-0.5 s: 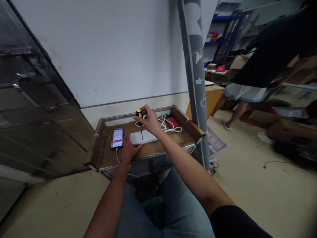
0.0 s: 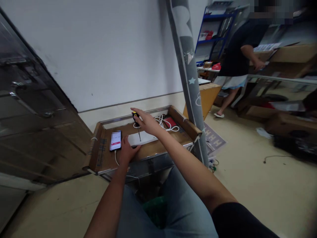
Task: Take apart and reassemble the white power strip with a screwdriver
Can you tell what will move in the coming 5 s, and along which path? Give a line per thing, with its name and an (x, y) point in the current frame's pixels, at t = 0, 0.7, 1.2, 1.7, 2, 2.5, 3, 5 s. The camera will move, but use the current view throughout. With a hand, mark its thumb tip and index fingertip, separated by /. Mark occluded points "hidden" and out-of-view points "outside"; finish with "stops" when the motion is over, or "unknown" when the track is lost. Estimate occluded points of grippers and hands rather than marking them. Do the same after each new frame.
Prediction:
black and yellow screwdriver: (137, 124) (136, 123) (139, 123) (135, 125) (136, 122) (138, 116) (141, 116) (135, 119)
right hand: (133, 117)/(130, 109) (132, 117)/(130, 110) (132, 116)/(136, 110) (131, 119)/(127, 112) (129, 115)/(134, 109) (134, 111)/(138, 106) (137, 111)/(141, 106) (131, 106)/(130, 106)

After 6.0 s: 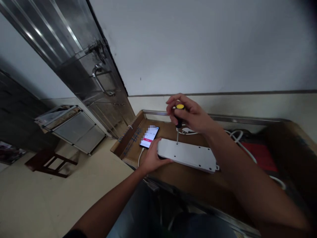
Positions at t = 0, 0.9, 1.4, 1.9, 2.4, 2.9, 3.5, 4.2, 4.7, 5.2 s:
right hand: (173, 111)/(169, 107) (171, 116)/(171, 109) (173, 117)/(174, 114) (173, 120)/(178, 110) (172, 116)/(171, 110) (174, 108)/(170, 109) (183, 100)/(168, 104) (170, 112)/(176, 102) (179, 98)/(175, 102) (180, 100)/(171, 102)

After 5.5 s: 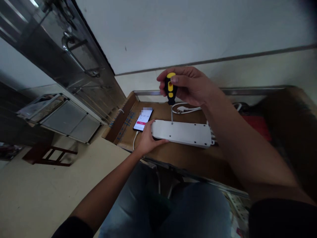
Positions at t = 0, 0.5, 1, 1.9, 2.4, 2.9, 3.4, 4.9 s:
black and yellow screwdriver: (171, 99) (170, 100) (172, 98) (165, 92) (162, 93) (147, 96) hidden (145, 98)
right hand: (168, 78)/(155, 81) (159, 89)/(156, 82) (161, 86)/(165, 79) (158, 80)/(166, 75) (152, 88)/(157, 75) (138, 85)/(131, 73) unknown

